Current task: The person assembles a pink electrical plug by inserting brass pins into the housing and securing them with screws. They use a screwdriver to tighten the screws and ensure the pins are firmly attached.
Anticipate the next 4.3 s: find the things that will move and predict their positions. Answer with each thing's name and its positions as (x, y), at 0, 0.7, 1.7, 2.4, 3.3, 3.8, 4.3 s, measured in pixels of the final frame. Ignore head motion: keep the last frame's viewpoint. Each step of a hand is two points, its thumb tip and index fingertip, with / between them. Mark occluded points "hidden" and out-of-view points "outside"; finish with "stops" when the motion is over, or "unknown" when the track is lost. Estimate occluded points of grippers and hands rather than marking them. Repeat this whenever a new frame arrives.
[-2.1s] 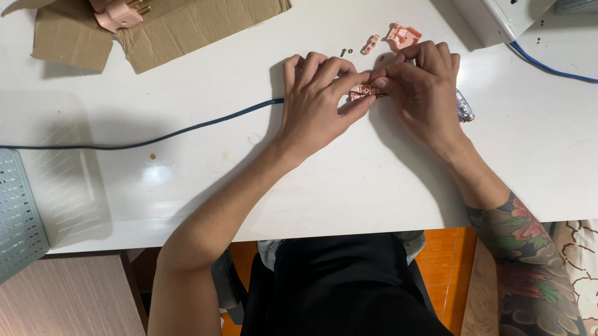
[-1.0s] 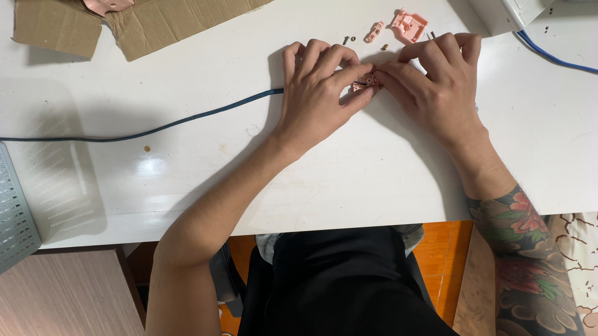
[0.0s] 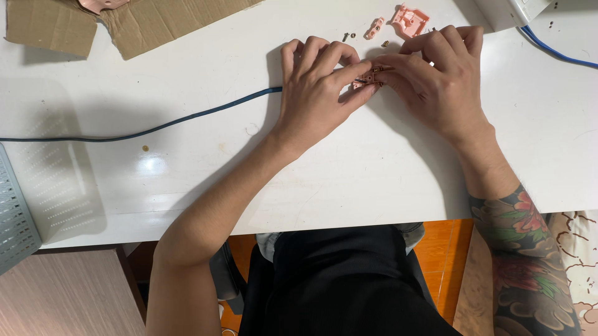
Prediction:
left hand: (374, 77)/(369, 69) (373, 78)/(369, 70) (378, 78)/(367, 73) (375, 80)/(370, 69) (365, 82)/(360, 79) (370, 77)/(363, 72) (367, 69)/(364, 73)
right hand: (374, 64)/(379, 57) (376, 63)/(384, 61) (386, 45)/(384, 57) (385, 51)/(394, 53) (377, 86)/(377, 73) (385, 87)/(377, 71) (394, 80)/(378, 74)

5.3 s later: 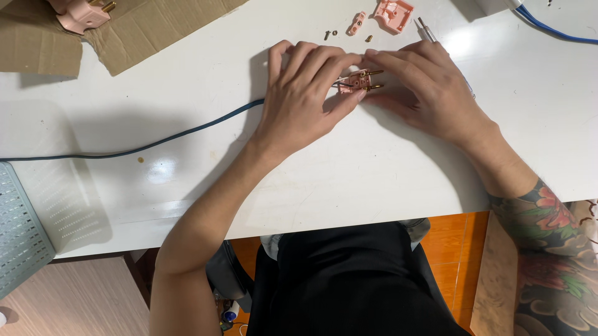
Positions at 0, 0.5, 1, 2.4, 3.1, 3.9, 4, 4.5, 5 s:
left hand: (363, 88)/(357, 61) (342, 80)/(341, 85) (351, 81)/(357, 71) (338, 79)/(356, 58) (328, 84)/(356, 85) (324, 85)/(354, 89) (322, 86)/(353, 89) (334, 85)/(357, 87) (328, 85)/(361, 85)
right hand: (369, 92)/(371, 56) (377, 80)/(378, 76) (374, 82)/(379, 76) (375, 80)/(378, 74) (370, 57)/(378, 55) (369, 42)/(369, 43) (366, 40)/(374, 39) (372, 37)/(373, 40) (366, 73)/(364, 64)

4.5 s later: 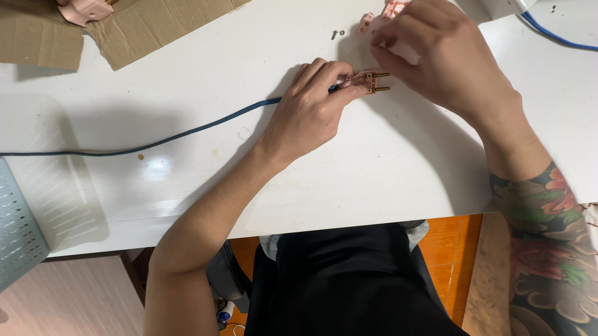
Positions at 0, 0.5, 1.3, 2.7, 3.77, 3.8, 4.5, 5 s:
left hand: (341, 86)/(364, 88) (335, 85)/(368, 86) (331, 85)/(364, 89) (332, 84)/(360, 90) (333, 83)/(358, 87) (333, 82)/(355, 87) (362, 89)/(351, 92) (361, 89)/(349, 92)
right hand: (380, 39)/(382, 42) (373, 75)/(371, 66) (367, 73)/(383, 67) (396, 61)/(406, 64) (367, 65)/(369, 63) (366, 65)/(369, 63) (368, 70)/(368, 68) (372, 74)/(373, 68)

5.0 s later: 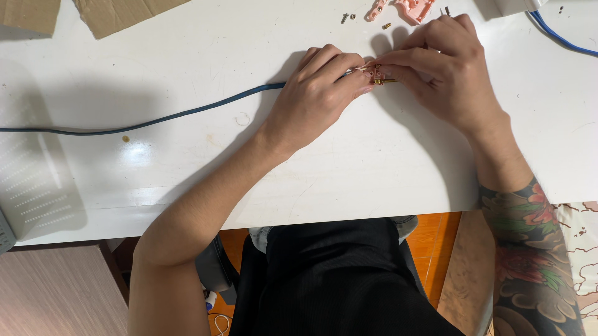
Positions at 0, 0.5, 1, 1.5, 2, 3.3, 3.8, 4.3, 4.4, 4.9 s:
right hand: (380, 64)/(382, 58) (379, 58)/(386, 56) (381, 56)/(382, 59) (370, 60)/(392, 58) (372, 56)/(390, 59) (373, 69)/(395, 55) (382, 63)/(387, 58) (379, 67)/(395, 55) (388, 65)/(386, 52) (381, 63)/(384, 62)

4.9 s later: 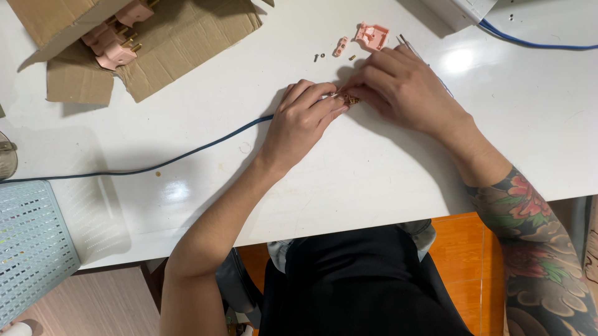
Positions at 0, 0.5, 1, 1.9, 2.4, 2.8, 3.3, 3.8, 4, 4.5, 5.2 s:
right hand: (351, 86)/(354, 85) (354, 86)/(355, 76) (346, 86)/(371, 78) (350, 87)/(361, 80) (352, 86)/(358, 80) (349, 84)/(362, 82) (351, 76)/(369, 75) (396, 40)/(407, 33) (362, 55)/(367, 49) (348, 50)/(354, 52) (358, 87)/(351, 87)

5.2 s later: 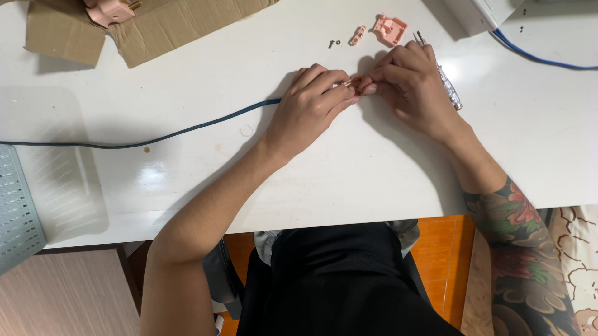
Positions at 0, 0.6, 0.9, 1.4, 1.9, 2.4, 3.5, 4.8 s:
right hand: (370, 80)/(363, 79) (363, 84)/(360, 75) (364, 88)/(368, 80) (366, 89)/(362, 82) (366, 85)/(365, 83) (370, 92)/(368, 78) (381, 97)/(403, 103) (369, 89)/(370, 82)

